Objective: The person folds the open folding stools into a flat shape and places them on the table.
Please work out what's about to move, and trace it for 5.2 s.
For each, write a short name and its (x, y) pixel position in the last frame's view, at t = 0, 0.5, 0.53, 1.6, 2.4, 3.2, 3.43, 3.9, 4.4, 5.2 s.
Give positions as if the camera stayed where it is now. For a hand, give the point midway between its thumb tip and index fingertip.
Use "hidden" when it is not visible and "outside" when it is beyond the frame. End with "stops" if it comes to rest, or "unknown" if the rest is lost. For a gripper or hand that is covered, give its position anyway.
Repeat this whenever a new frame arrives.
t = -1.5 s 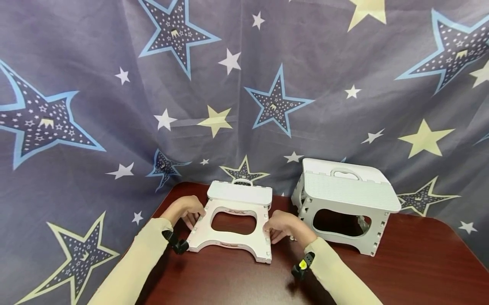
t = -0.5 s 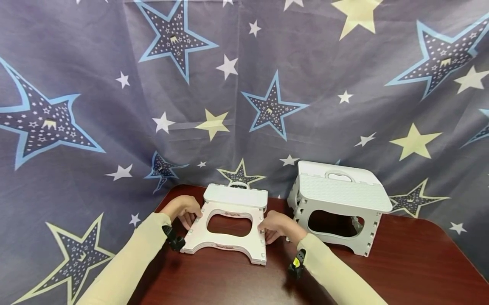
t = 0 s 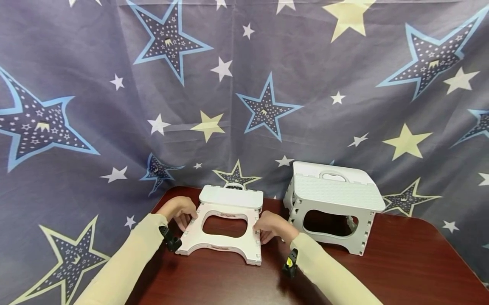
left hand: (190, 217) (188, 218) (188, 218) (186, 217) (188, 213) (240, 163) (260, 161) (276, 165) (276, 172) (284, 184)
right hand: (250, 229) (247, 228) (247, 228) (246, 228) (247, 226) (266, 183) (291, 171) (351, 166) (379, 176) (375, 194)

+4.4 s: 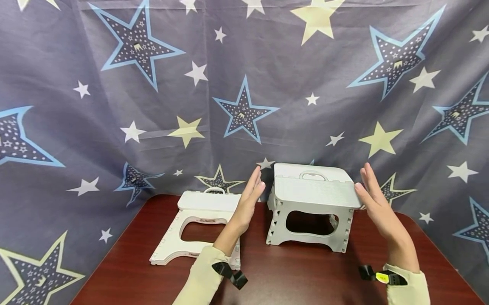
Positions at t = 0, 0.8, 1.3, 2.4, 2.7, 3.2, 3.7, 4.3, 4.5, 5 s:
pale grey-white folding step stool: (312, 204) (312, 204) (312, 204) (313, 204) (311, 204) (302, 205) (295, 204) (289, 203) stops
left hand: (255, 175) (264, 186) (270, 196) (271, 203) (270, 204) (262, 203) (254, 202) (248, 202) stops
right hand: (354, 174) (353, 192) (345, 205) (341, 212) (340, 212) (331, 212) (322, 210) (315, 209) stops

